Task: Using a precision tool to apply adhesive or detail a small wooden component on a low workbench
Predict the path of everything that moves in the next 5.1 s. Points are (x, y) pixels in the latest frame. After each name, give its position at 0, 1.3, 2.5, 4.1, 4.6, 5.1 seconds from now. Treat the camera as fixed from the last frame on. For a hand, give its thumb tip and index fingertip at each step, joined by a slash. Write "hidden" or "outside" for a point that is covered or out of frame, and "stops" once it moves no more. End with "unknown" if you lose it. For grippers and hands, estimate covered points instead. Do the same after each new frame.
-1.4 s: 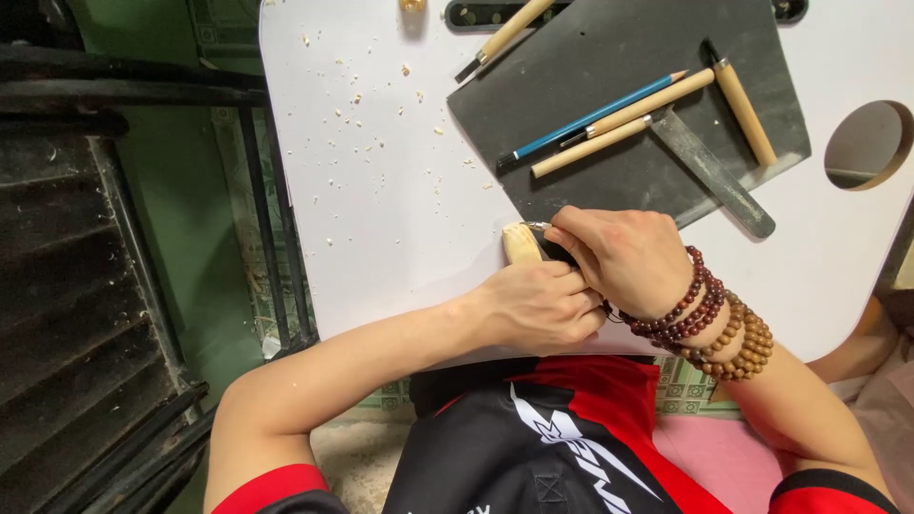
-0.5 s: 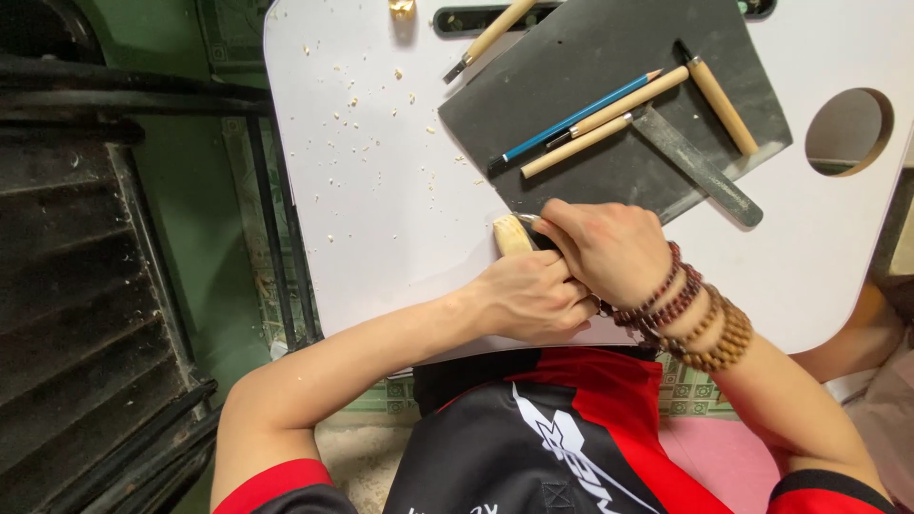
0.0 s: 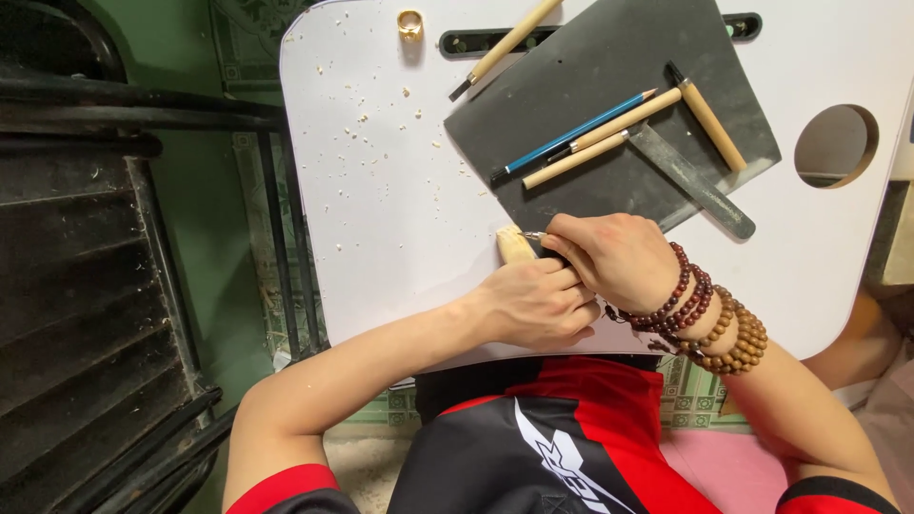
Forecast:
pale wooden block: (516, 248) (516, 249) (516, 249) (529, 277) stops
black precision knife: (540, 237) (538, 232) (534, 232) (623, 243) (668, 236) (717, 235)
dark sandpaper sheet: (614, 114) (614, 114) (614, 114) (614, 114) (629, 123) (689, 141)
wooden-handled carving chisel: (508, 43) (508, 43) (508, 43) hidden hidden (198, 37)
left hand: (598, 327)/(576, 310) (605, 328)/(584, 308) (600, 329)/(583, 309) outside outside (214, 29)/(198, 40)
right hand: (552, 235)/(570, 251) (550, 231)/(565, 244) (544, 230)/(564, 243) (613, 232)/(604, 215) (651, 249)/(666, 192) (698, 250)/(744, 195)

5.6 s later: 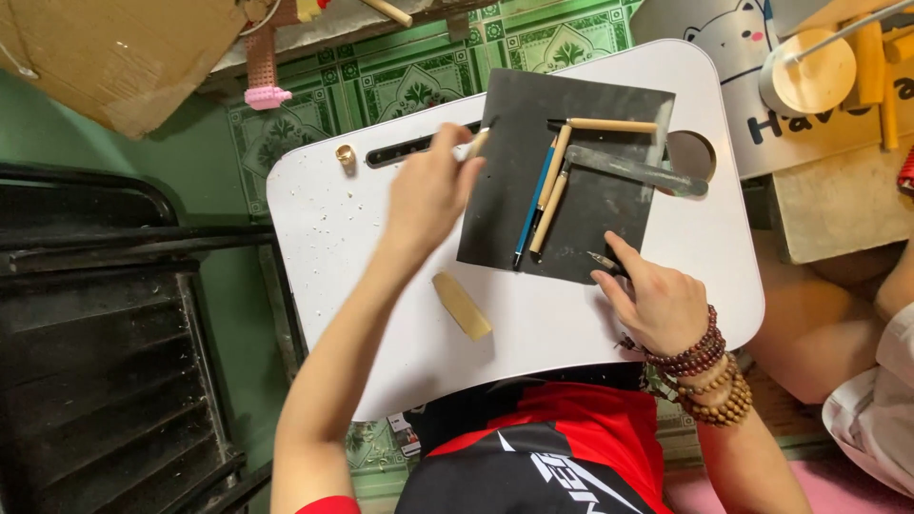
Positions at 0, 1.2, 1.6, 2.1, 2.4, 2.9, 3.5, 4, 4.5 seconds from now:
black precision knife: (608, 264) (607, 254) (524, 275) (537, 281) (536, 282) (533, 295) (532, 295) (530, 290) (478, 278)
wooden-handled carving chisel: (476, 144) (604, 160) stops
left hand: (476, 166)/(467, 144) (487, 355)/(475, 347) (476, 339)/(477, 319) (458, 345)/(454, 331) (464, 333)/(425, 305) (470, 322)/(444, 290) (462, 323)/(431, 287) (482, 335)/(472, 308) (495, 359)/(491, 352)
right hand: (601, 275)/(610, 237) (599, 260)/(598, 244) (527, 282)/(520, 268) (539, 290)/(534, 275) (540, 290)/(535, 276) (534, 300)/(528, 286) (529, 303)/(526, 288) (532, 297)/(529, 286) (486, 281)/(484, 276)

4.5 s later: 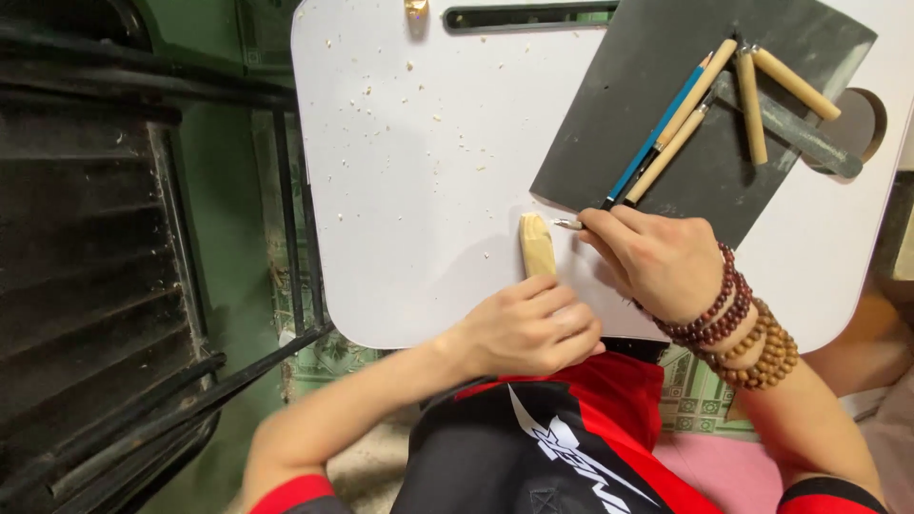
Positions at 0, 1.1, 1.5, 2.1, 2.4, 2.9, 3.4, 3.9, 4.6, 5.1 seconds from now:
black precision knife: (576, 226) (542, 235) (551, 222) (540, 232) (539, 222) (541, 229) (536, 227) (538, 225) (537, 224) (546, 228)
left hand: (599, 337)/(585, 324) (609, 341)/(572, 311) (607, 344)/(582, 303) (612, 342)/(574, 310) (609, 340)/(566, 314) (608, 344)/(582, 311) (614, 336)/(580, 315) (616, 337)/(583, 313) stops
right hand: (587, 232)/(583, 224) (573, 242)/(572, 257) (574, 227)/(578, 243) (564, 238)/(559, 235) (556, 229)/(560, 228) (568, 233)/(567, 245) (560, 231)/(560, 237) (554, 229)/(569, 237) (557, 231)/(565, 245) (562, 238)/(574, 242)

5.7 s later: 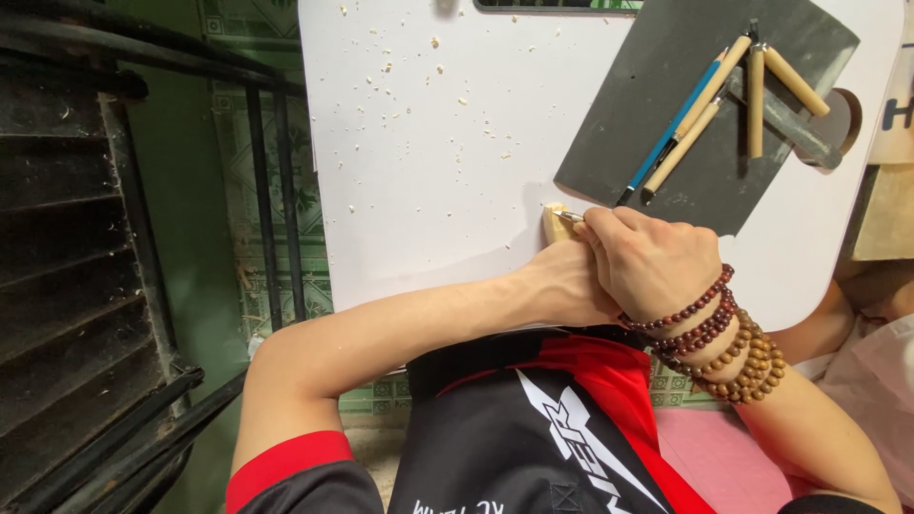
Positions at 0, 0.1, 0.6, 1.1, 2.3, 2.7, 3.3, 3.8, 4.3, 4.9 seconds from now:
black precision knife: (574, 218) (574, 218) (580, 218) (579, 218) (565, 221) (574, 219) (572, 215) (595, 196) (641, 180) (589, 213)
right hand: (590, 227)/(600, 230) (590, 226)/(598, 228) (598, 221)/(601, 223) (598, 230)/(598, 230) (591, 236)/(602, 247) (589, 223)/(604, 227) (590, 218)/(588, 218) (612, 201)/(603, 190) (683, 200)/(658, 182) (604, 214)/(601, 206)

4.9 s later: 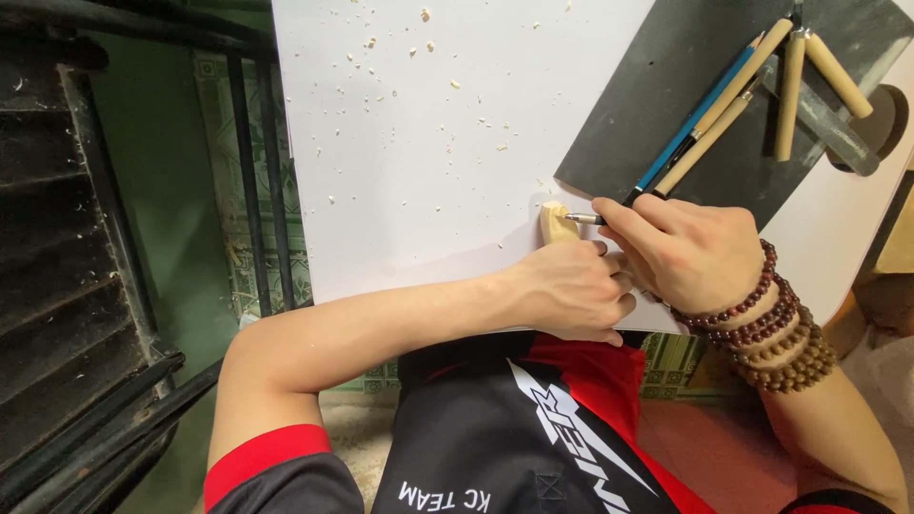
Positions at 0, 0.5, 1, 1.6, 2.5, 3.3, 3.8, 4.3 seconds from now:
right hand: (609, 221)/(607, 212) (620, 224)/(613, 217) (613, 235)/(607, 230) (606, 241)/(631, 242) (605, 235)/(605, 229) (600, 229)/(601, 220) (595, 222)/(597, 218) (599, 224)/(607, 225)

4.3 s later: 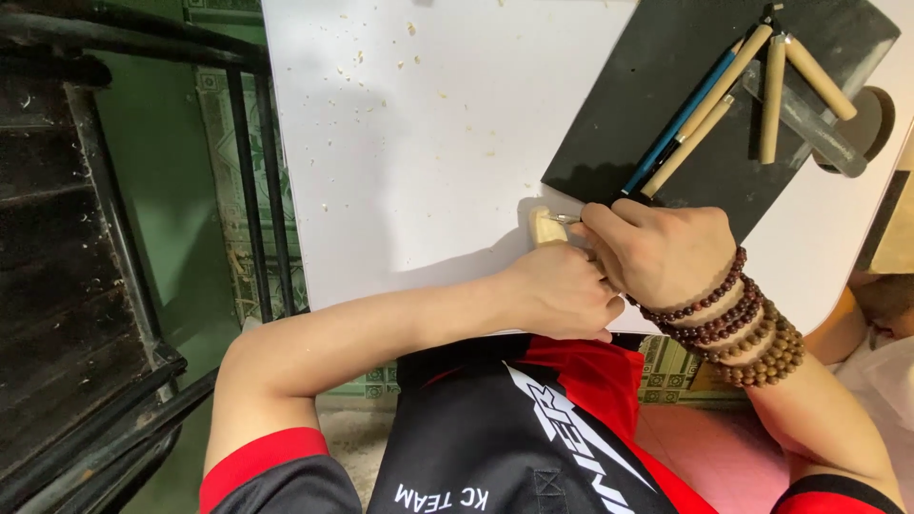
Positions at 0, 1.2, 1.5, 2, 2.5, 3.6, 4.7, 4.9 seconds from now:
pale wooden block: (547, 228) (553, 228) (553, 228) (554, 229) (552, 227) (565, 236) (493, 263) (484, 260)
black precision knife: (570, 220) (571, 222) (569, 221) (572, 216) (572, 216) (599, 211) (675, 279) (673, 278)
left hand: (606, 337)/(599, 297) (611, 336)/(604, 297) (606, 335)/(594, 299) (612, 339)/(594, 299) (614, 338)/(590, 300) (624, 343)/(604, 320) (487, 291)/(471, 256) (467, 279)/(457, 241)
right hand: (586, 225)/(594, 226) (586, 229)/(595, 233) (584, 226)/(593, 231) (587, 219)/(603, 229) (571, 223)/(606, 235) (591, 238)/(598, 211) (672, 287)/(656, 280) (672, 292)/(652, 278)

